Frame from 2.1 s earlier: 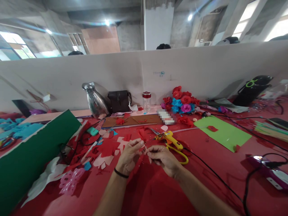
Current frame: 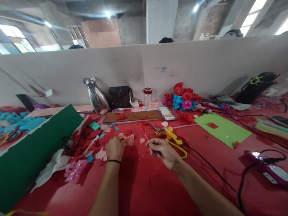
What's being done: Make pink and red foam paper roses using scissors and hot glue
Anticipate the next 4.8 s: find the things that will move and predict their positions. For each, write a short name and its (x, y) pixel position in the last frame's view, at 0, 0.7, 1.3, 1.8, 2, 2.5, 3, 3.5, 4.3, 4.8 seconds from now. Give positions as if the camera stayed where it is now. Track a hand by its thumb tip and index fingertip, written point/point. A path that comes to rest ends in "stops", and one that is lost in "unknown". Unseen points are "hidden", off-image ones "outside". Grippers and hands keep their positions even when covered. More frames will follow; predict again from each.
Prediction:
thin stick with red paper bud: (147, 138) (146, 138) (146, 137) (146, 138) (147, 138) (147, 138) (146, 139) (145, 140) (143, 143) (140, 144)
pink paper petals: (127, 140) (126, 130) (125, 129) (128, 129) (128, 131) (129, 126) stops
left hand: (123, 139)/(124, 140) (123, 136)/(124, 133) (121, 134)/(120, 136) (120, 138)/(124, 132) (120, 135)/(122, 137) (121, 135)/(125, 134) (122, 139)/(126, 137) (134, 139)/(136, 138) (140, 139)/(137, 137) (140, 140)/(139, 138)
right hand: (148, 145)/(147, 147) (148, 145)/(146, 147) (147, 144)/(146, 147) (148, 144)/(146, 147) (147, 144)/(146, 147) (147, 144)/(145, 147) (146, 146)/(145, 148) (146, 147)/(144, 149) (145, 148)/(142, 152) (144, 149)/(141, 154)

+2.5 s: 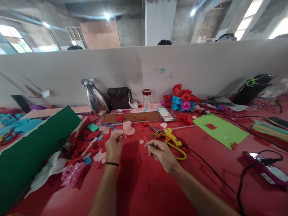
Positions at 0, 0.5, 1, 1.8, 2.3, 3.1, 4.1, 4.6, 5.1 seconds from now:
thin stick with red paper bud: (146, 140) (145, 141) (145, 142) (143, 145) (140, 146) (141, 143) (155, 134) (155, 136) (151, 145)
left hand: (120, 137)/(124, 136) (121, 141)/(125, 139) (134, 142)/(136, 140) (140, 142)/(137, 139) (140, 142)/(139, 140) (144, 146)/(145, 141) (154, 146)/(157, 145) (138, 143)/(141, 138) (154, 151)/(157, 154)
right hand: (147, 146)/(145, 149) (146, 148)/(145, 151) (145, 149)/(144, 151) (144, 151)/(142, 154) (143, 152)/(140, 156) (144, 151)/(142, 156) (153, 138)/(152, 142) (156, 139)/(152, 148) (153, 150)/(153, 158)

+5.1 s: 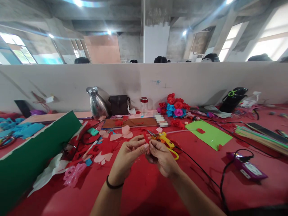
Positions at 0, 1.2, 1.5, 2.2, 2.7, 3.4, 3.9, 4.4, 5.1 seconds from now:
left hand: (149, 146)/(152, 148) (152, 140)/(151, 136) (151, 140)/(149, 140) (153, 141)/(148, 142) (153, 140)/(148, 139) (152, 136)/(148, 139) (149, 142)/(146, 143) (145, 141)/(144, 140) (106, 149)/(105, 148)
right hand: (149, 144)/(148, 152) (150, 149)/(148, 151) (150, 151)/(149, 152) (152, 151)/(151, 152) (152, 149)/(151, 151) (151, 147)/(149, 150) (150, 152)/(146, 154) stops

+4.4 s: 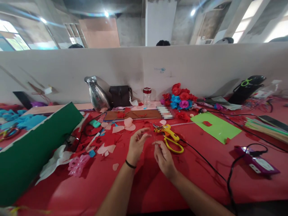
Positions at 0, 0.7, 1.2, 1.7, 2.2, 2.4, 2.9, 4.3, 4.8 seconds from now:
thin stick with red paper bud: (152, 138) (153, 139) (155, 134) (151, 141) (152, 141) (153, 142) (152, 141) (162, 129) (161, 131)
red paper petal: hidden (109, 145) (131, 133) (149, 134) (151, 132) (151, 132) (152, 131) (159, 125) (158, 127)
left hand: (149, 135)/(148, 133) (109, 142)/(108, 140) (134, 131)/(130, 131) (151, 130)/(147, 134) (152, 132)/(148, 136) (154, 138)/(146, 134) (154, 136)/(148, 136) (158, 132)/(155, 131) (157, 133)/(153, 133)
right hand: (156, 146)/(152, 147) (155, 147)/(152, 147) (155, 147)/(154, 145) (153, 149)/(151, 147) (153, 149)/(150, 147) (153, 149)/(151, 148) (153, 149)/(150, 147) (162, 126)/(161, 134) (161, 132)/(160, 132)

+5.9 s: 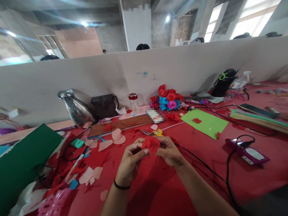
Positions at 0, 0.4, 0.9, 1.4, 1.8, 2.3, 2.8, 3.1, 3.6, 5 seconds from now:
thin stick with red paper bud: hidden hidden hidden hidden (148, 147) (144, 142) (145, 137) (144, 136) (144, 137) (129, 133)
red paper petal: (151, 145) (152, 145) (152, 145) (152, 145) (148, 145) (143, 139) (146, 134) (144, 133) stops
left hand: (149, 151)/(147, 153) (150, 151)/(148, 151) (151, 152)/(148, 149) (145, 152)/(148, 150) (140, 151)/(144, 152) (140, 147)/(141, 150) (143, 140)/(145, 142) (142, 139)/(144, 141) (141, 141)/(143, 144) (129, 132)/(131, 133)
right hand: (152, 151)/(148, 148) (152, 151)/(149, 151) (153, 150)/(150, 151) (155, 151)/(155, 153) (156, 150)/(152, 151) (151, 150)/(149, 144) (155, 146)/(152, 138) (158, 146)/(154, 141) (160, 142)/(159, 136) (151, 133)/(154, 135)

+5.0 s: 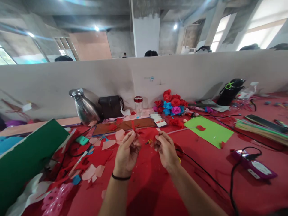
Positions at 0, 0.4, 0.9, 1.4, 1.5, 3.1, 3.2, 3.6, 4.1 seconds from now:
thin stick with red paper bud: (135, 134) (129, 161) (123, 157) (114, 187) (114, 199) hidden hidden hidden hidden
red paper petal: (148, 136) (141, 151) (139, 153) hidden hidden hidden hidden hidden hidden
left hand: (135, 133)/(136, 135) (138, 147)/(134, 152) (135, 148)/(133, 153) (122, 155)/(120, 156) (114, 159)/(113, 162) unknown
right hand: (156, 137)/(159, 138) (145, 150)/(147, 149) (143, 155)/(144, 154) (146, 167)/(147, 168) (145, 168)/(145, 170) (128, 185)/(122, 180) (116, 185)/(113, 181) (108, 178)/(109, 179) (119, 166)/(117, 165)

